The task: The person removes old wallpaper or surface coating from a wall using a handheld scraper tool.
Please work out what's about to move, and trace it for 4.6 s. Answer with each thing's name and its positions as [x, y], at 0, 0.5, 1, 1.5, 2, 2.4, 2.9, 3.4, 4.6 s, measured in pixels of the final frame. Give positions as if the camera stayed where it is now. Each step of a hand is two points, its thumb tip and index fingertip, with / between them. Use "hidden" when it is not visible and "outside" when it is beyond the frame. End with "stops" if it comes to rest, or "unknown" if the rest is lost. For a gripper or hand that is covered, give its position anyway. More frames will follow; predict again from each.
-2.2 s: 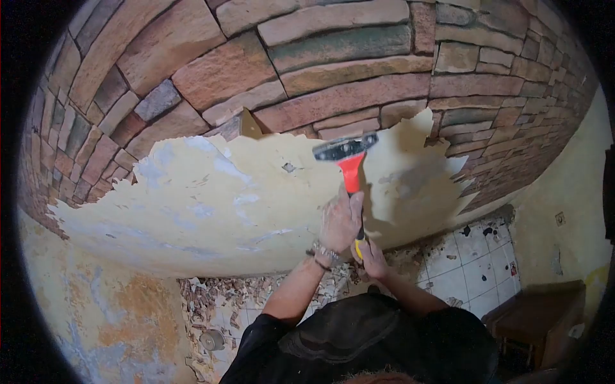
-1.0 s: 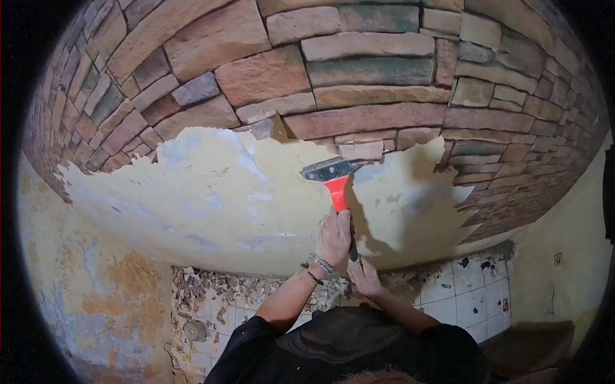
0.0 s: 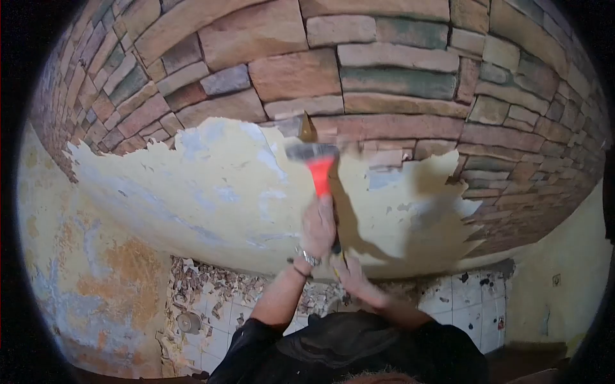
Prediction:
red and black long-handled scraper: [324, 195] [383, 222] [396, 200] [392, 203] [456, 195] [453, 177] [423, 167] [429, 175] [327, 146]
crumpled strip of stone-pattern wallpaper: [382, 156] [382, 156] [387, 157] [389, 159] [392, 159] [402, 159] [398, 163] [391, 157] [221, 180]
left hand: [328, 199]/[326, 200] [389, 227]/[383, 222] [405, 201]/[397, 198] [401, 202]/[395, 201] [404, 169]/[411, 182] [401, 170]/[408, 184] [384, 182]/[391, 196] [399, 170]/[371, 149] [224, 208]/[205, 190]
right hand: [330, 268]/[331, 264] [369, 279]/[369, 277] [377, 257]/[384, 251] [398, 253]/[396, 255] [488, 238]/[491, 245] [498, 213]/[504, 211] [485, 206]/[490, 206] [491, 225]/[488, 206] [433, 203]/[422, 180]

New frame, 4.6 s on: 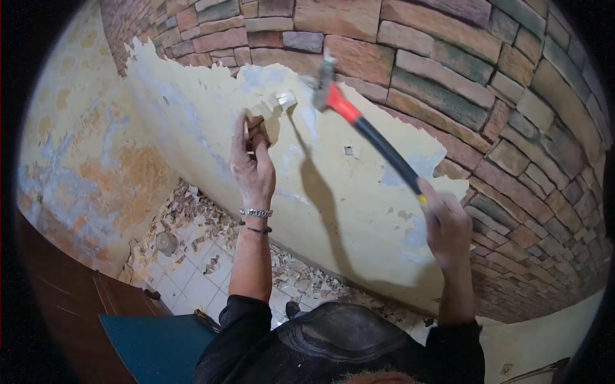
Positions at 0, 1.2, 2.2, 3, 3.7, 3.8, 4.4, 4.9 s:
red and black long-handled scraper: [361, 124] [420, 232] [463, 220] [463, 180] [455, 161] [454, 163] [473, 169] [421, 132]
crumpled strip of stone-pattern wallpaper: [266, 113] [247, 172] hidden hidden hidden hidden hidden hidden
curled wallpaper scrap with white backing: hidden [439, 177] [432, 180] [410, 143] [379, 127] [382, 126] [374, 116] [348, 105]
left hand: [258, 136]/[249, 114] [245, 186]/[237, 176] [243, 251]/[236, 239] [236, 228]/[227, 223] [235, 172]/[230, 167] [262, 153]/[257, 143] [387, 124]/[377, 123] [363, 121]/[359, 117]
right hand: [428, 212]/[427, 186] [404, 276]/[406, 272] [480, 275]/[485, 272] [508, 246]/[515, 249] [504, 230]/[512, 232] [501, 233]/[510, 229] [524, 241]/[525, 220] [495, 213]/[491, 185]

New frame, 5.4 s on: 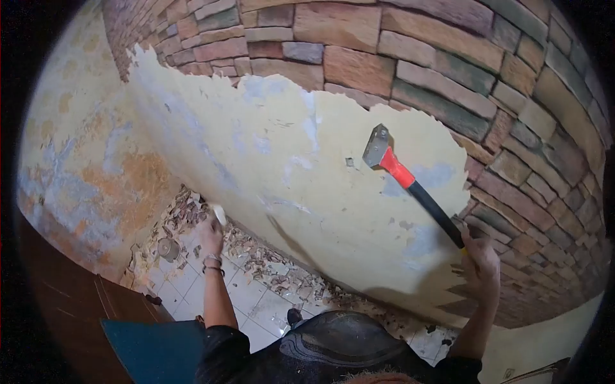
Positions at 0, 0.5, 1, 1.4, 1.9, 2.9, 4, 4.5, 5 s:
red and black long-handled scraper: [413, 186] [356, 124] [343, 109] [376, 111] [319, 74] [250, 108] [206, 117] [208, 115] [306, 93]
left hand: [215, 221]/[215, 219] [223, 265]/[219, 266] [212, 273]/[208, 274] [208, 292]/[205, 294] [219, 304]/[215, 307] [213, 312]/[213, 317] [188, 316]/[188, 319] [187, 286]/[188, 290] [193, 285]/[192, 289]
right hand: [467, 256]/[465, 236] [423, 214]/[417, 182] [392, 186]/[392, 158] [432, 187]/[434, 157] [392, 126]/[382, 92] [277, 176]/[275, 153] [237, 151]/[234, 131] [236, 156]/[238, 139] [306, 150]/[329, 135]

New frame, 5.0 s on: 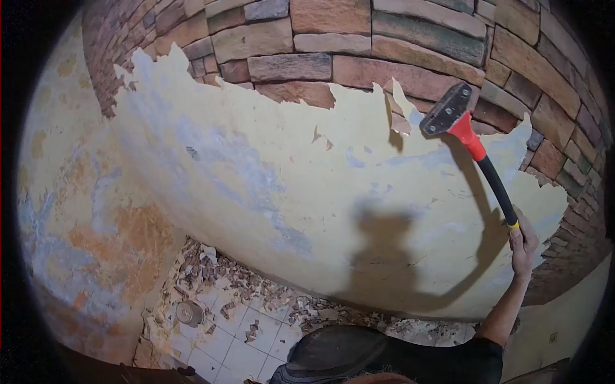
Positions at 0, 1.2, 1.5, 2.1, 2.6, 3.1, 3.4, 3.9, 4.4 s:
red and black long-handled scraper: [481, 159] [289, 199] [210, 275] [196, 289] [181, 240] [166, 195] [180, 144] [124, 105] [112, 98]
left hand: [260, 364]/[257, 367] [213, 355]/[215, 359] [170, 307]/[178, 310] [159, 282]/[164, 284] [183, 294]/[187, 297] [174, 318]/[176, 322] [161, 312]/[162, 316] [138, 302]/[138, 303] [128, 291]/[129, 294]
right hand: [515, 228]/[514, 208] [323, 239]/[333, 237] [238, 293]/[246, 297] [220, 291]/[224, 291] [204, 255]/[208, 256] [173, 229]/[180, 225] [180, 196]/[186, 181] [135, 135]/[136, 121] [124, 119]/[127, 107]

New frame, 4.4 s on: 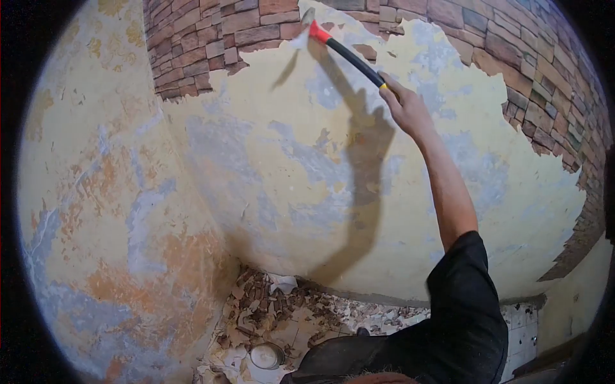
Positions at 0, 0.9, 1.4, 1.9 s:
red and black long-handled scraper: [336, 45] [412, 80] [347, 61] [257, 71]
left hand: [218, 358]/[218, 361] [201, 317]/[199, 317] [221, 322]/[220, 324] [211, 352]/[212, 355]
right hand: [390, 96]/[387, 79] [451, 134]/[452, 116] [400, 91]/[398, 75] [306, 83]/[311, 70]

